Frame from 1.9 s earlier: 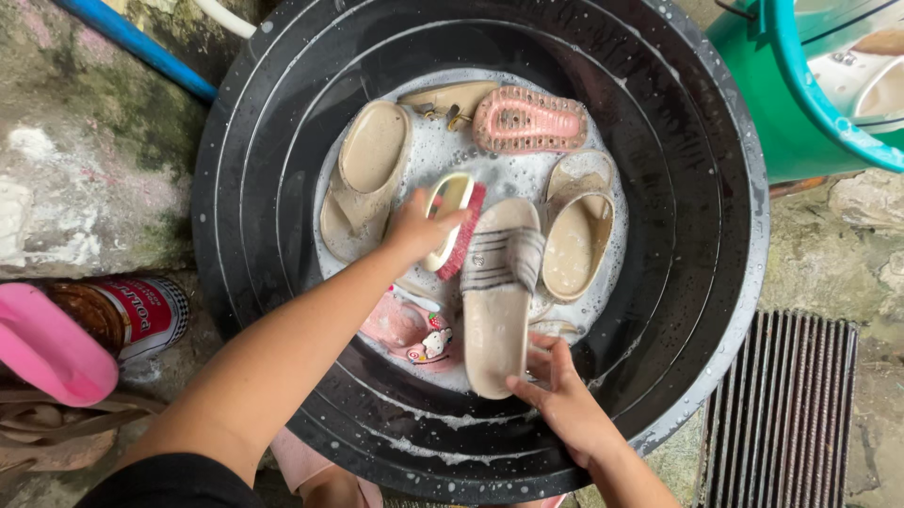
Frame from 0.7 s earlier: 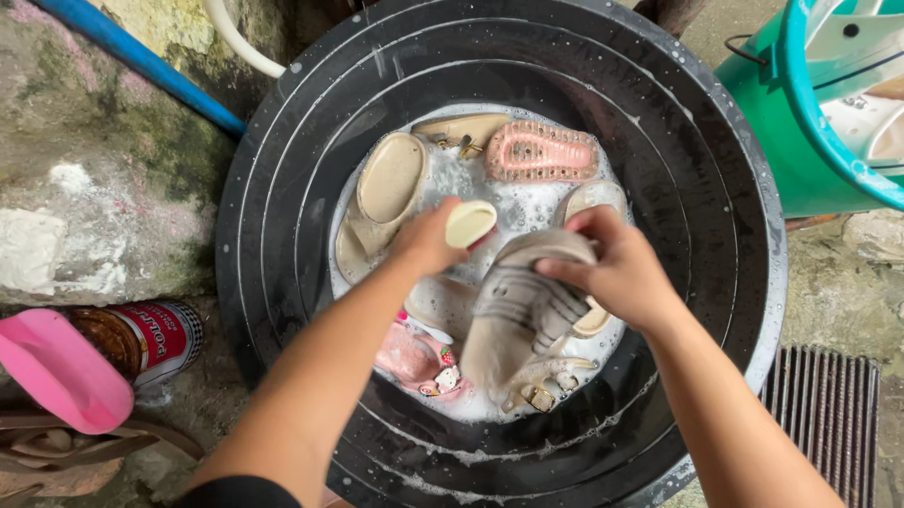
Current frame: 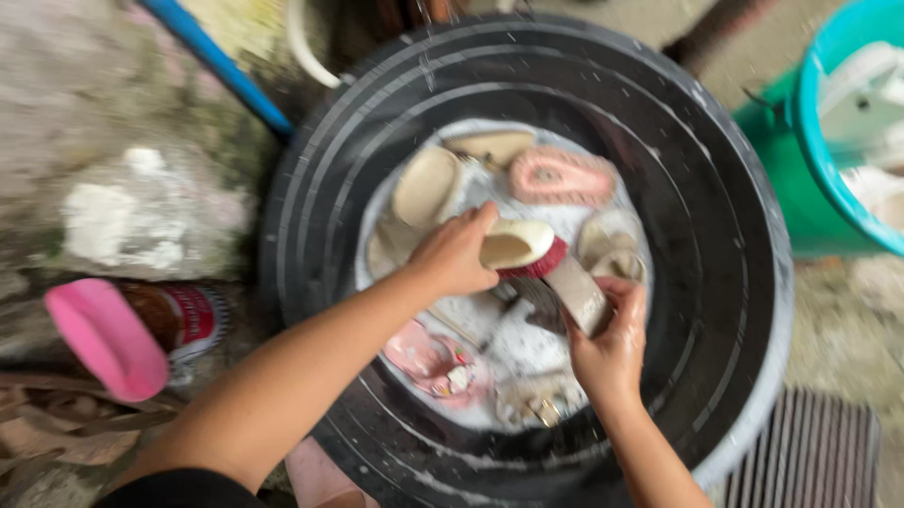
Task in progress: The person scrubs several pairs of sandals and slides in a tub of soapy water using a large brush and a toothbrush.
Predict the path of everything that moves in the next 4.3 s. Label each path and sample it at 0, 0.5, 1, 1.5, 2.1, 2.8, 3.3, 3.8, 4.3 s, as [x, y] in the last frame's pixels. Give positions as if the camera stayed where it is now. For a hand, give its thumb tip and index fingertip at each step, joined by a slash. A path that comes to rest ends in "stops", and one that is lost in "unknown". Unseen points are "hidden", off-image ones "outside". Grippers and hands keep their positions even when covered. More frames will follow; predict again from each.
beige slide with striped strap: [562, 289] [440, 273] [412, 273] [566, 278] [606, 350] [613, 364] [594, 321] [594, 321] [602, 312]
cream scrub brush with red bristles: [520, 247] [177, 247] [75, 237] [426, 247] [577, 300] [629, 322] [505, 229] [524, 252] [489, 225]
left hand: [498, 273]/[499, 220] [207, 287]/[146, 226] [134, 259]/[73, 202] [426, 226]/[440, 226] [543, 325]/[588, 285] [602, 333]/[639, 294] [492, 260]/[491, 214] [542, 267]/[540, 227] [493, 256]/[490, 204]
right hand: [565, 307]/[600, 283] [470, 292]/[472, 250] [446, 294]/[441, 248] [595, 307]/[653, 293] [601, 385]/[640, 355] [600, 385]/[639, 356] [603, 381]/[638, 350] [598, 380]/[637, 350] [613, 344]/[657, 315]

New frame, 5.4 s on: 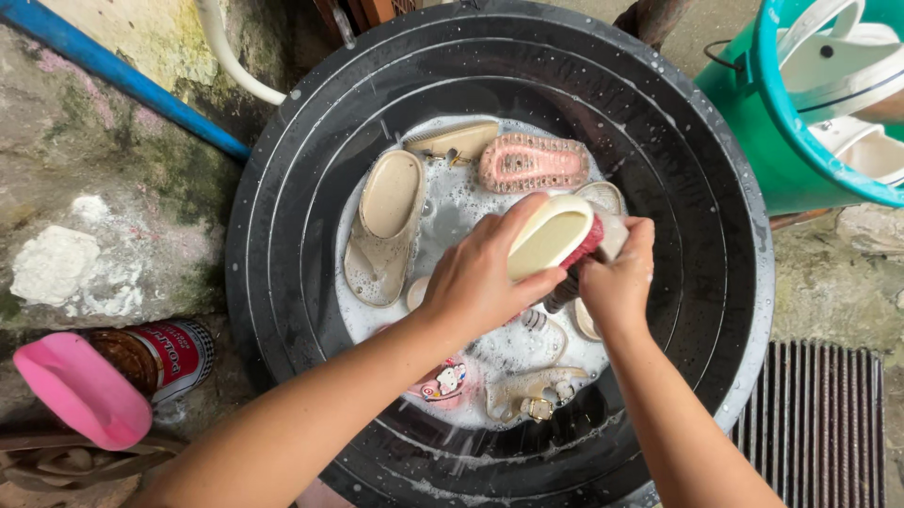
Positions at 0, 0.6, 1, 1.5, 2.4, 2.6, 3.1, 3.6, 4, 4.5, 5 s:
beige slide with striped strap: [600, 248] [547, 259] [581, 261] [599, 242] [572, 313] [588, 337] [579, 326] [574, 333] [550, 268] [534, 271] [542, 282]
cream scrub brush with red bristles: [551, 238] [472, 252] [561, 235] [580, 212] [508, 247] [585, 305] [546, 286] [490, 235] [495, 180] [546, 191] [524, 231]
left hand: [556, 265]/[538, 186] [460, 281]/[481, 224] [557, 268]/[577, 179] [573, 254]/[587, 178] [521, 262]/[516, 215] [581, 321]/[585, 260] [548, 315]/[549, 259] [497, 258]/[492, 209] [505, 211]/[478, 154] [548, 238]/[536, 164] [527, 272]/[526, 189]
right hand: [576, 245]/[609, 219] [523, 302]/[575, 212] [533, 272]/[584, 201] [548, 255]/[613, 186] [577, 363]/[607, 337] [575, 367]/[608, 338] [578, 372]/[616, 342] [537, 311]/[567, 263] [538, 296]/[580, 237] [517, 292]/[545, 244] [546, 309]/[554, 239]

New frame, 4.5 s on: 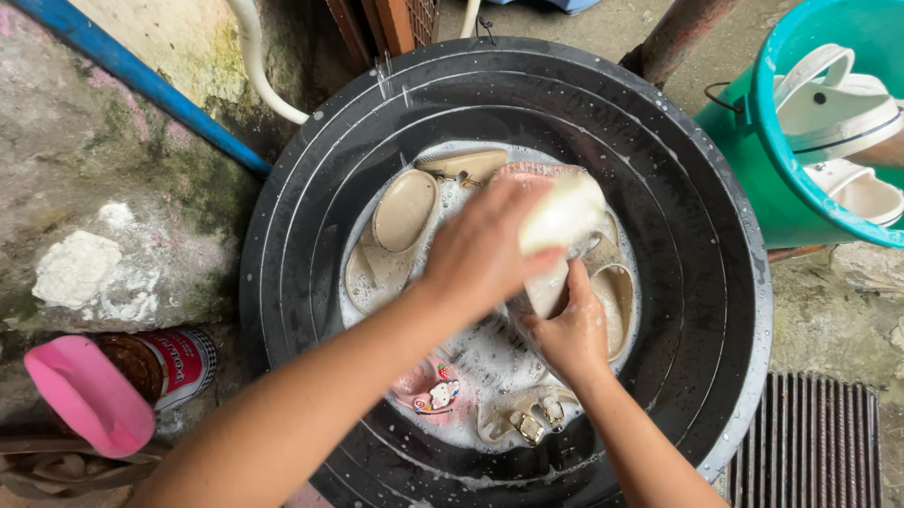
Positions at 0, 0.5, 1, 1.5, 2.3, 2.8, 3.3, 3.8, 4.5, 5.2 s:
beige slide with striped strap: [542, 294] [549, 305] [626, 298] [663, 329] [609, 352] [611, 356] [541, 325] [537, 326] [543, 350] [550, 359]
cream scrub brush with red bristles: [559, 219] [538, 256] [559, 273] [622, 297] [600, 299] [609, 322] [497, 233] [473, 227] [511, 300] [532, 321]
left hand: [561, 263]/[552, 193] [541, 296]/[542, 216] [575, 302]/[557, 251] [623, 331]/[595, 283] [606, 338]/[577, 291] [601, 347]/[583, 295] [474, 252]/[468, 224] [478, 217]/[466, 212] [531, 332]/[512, 301] [556, 364]/[538, 320]
right hand: [525, 313]/[554, 268] [553, 332]/[562, 263] [621, 327]/[637, 278] [653, 350]/[658, 313] [630, 371]/[642, 345] [637, 375]/[652, 345] [533, 416]/[552, 364] [546, 372]/[553, 362] [567, 420]/[564, 365] [593, 375]/[561, 371]

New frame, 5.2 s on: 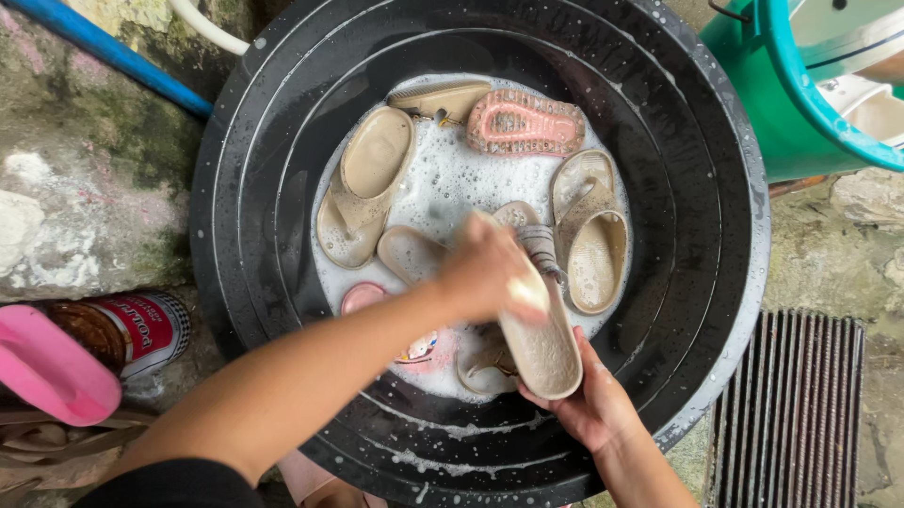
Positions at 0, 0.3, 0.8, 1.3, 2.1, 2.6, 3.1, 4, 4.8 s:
beige slide with striped strap: [537, 317] [529, 268] [523, 315] [518, 311] [525, 307] [547, 297] [581, 296] [586, 293] [528, 298]
cream scrub brush with red bristles: [517, 279] [560, 338] [520, 258] [479, 215] [497, 237] [450, 177] stops
left hand: [542, 323]/[524, 278] [569, 391]/[569, 336] [536, 293]/[518, 262] [510, 233]/[483, 218] [516, 241]/[482, 247] [441, 289]/[447, 231] [518, 287]/[504, 271] [427, 313]/[425, 316] [462, 316]/[489, 286]
right hand: [581, 333]/[549, 329] [599, 327]/[554, 324] [542, 390]/[548, 328] [539, 390]/[545, 329] [544, 367]/[543, 331] [561, 366]/[567, 320] [579, 372]/[587, 327] [576, 368]/[587, 324] [529, 372]/[538, 326]

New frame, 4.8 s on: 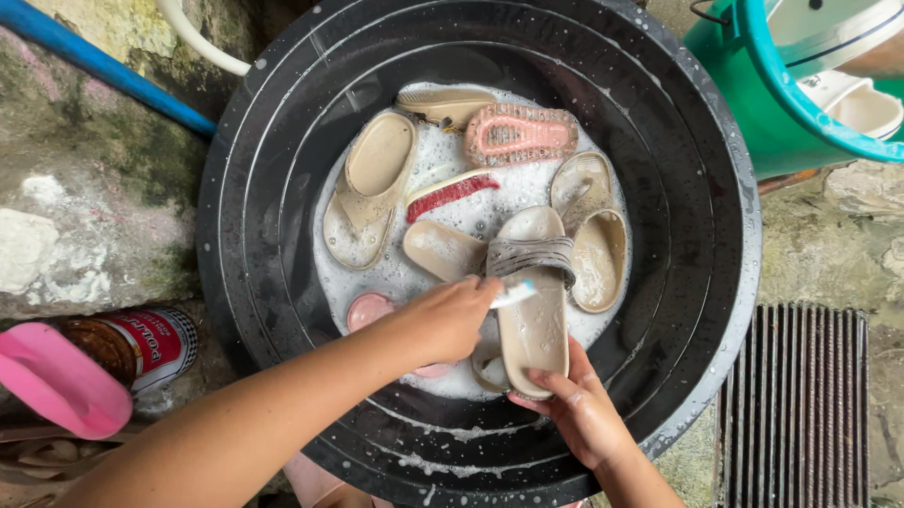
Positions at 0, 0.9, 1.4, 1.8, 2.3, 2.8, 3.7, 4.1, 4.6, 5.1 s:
beige slide with striped strap: [533, 299] [519, 290] [523, 295] [524, 293] [520, 293] [521, 289] [529, 301] [492, 317] [503, 309] [507, 312]
pink and white toothbrush: [497, 298] [460, 293] [506, 290] [506, 301] [462, 315] [461, 274] [506, 310] [376, 226] [419, 279] [434, 253]
left hand: [469, 319]/[494, 289] [462, 303]/[447, 321] [497, 301]/[483, 318] [502, 314]/[484, 332] [458, 321]/[443, 340] [462, 282]/[449, 302] [500, 320]/[483, 329] [374, 214]/[356, 231] [407, 267]/[407, 266] [427, 245]/[421, 251]
right hand: [537, 371]/[544, 326] [511, 365]/[541, 316] [516, 359]/[539, 316] [514, 354]/[537, 317] [510, 360]/[541, 317] [510, 356]/[541, 316] [521, 352]/[539, 322] [537, 359]/[540, 329] [561, 343]/[558, 328] [561, 341]/[557, 325]

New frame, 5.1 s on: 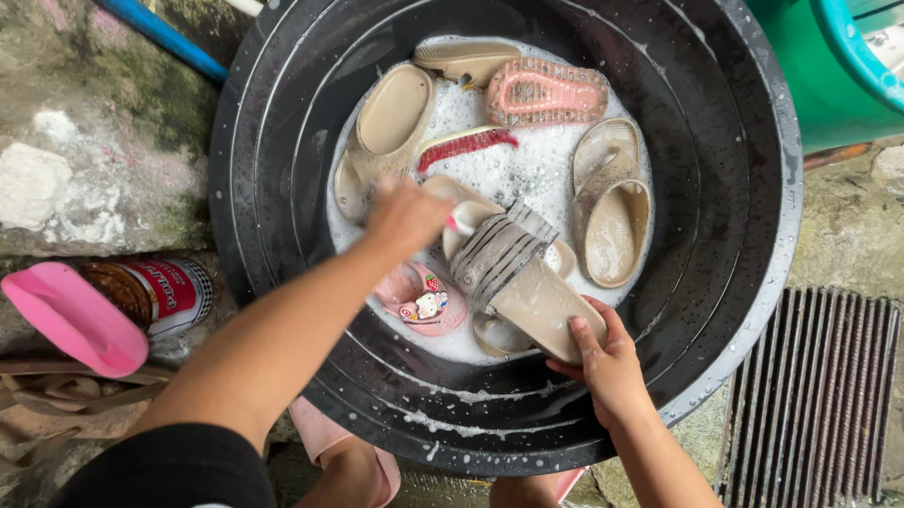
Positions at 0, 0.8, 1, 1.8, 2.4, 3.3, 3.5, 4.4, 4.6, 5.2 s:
beige slide with striped strap: [523, 286] [527, 284] [547, 263] [551, 258] [580, 261] [551, 223] [567, 248] [552, 244] [560, 265] [563, 252]
cream scrub brush with red bristles: [465, 145] [465, 145] [465, 145] [465, 145] [465, 145] [465, 145] [486, 143] [624, 284] [525, 169] [599, 253]
pink and white toothbrush: [449, 222] [417, 192] [407, 169] [508, 290] [477, 183] [442, 215] [434, 227] stops
left hand: [443, 213]/[436, 219] [419, 172]/[393, 195] [403, 164]/[383, 193] [487, 292]/[467, 287] [457, 193]/[445, 201] [458, 175]/[462, 138] [477, 190]/[451, 130] [590, 300]/[578, 251] [530, 199]/[508, 183] [563, 277]/[540, 244]
right hand: [577, 319]/[573, 303] [584, 318]/[578, 301] [600, 312]/[594, 297] [584, 318]/[578, 293] [633, 315]/[609, 299] [584, 291]/[593, 247] [614, 298]/[595, 286] [593, 319]/[590, 300] [591, 319]/[585, 309] [593, 310]/[579, 308]

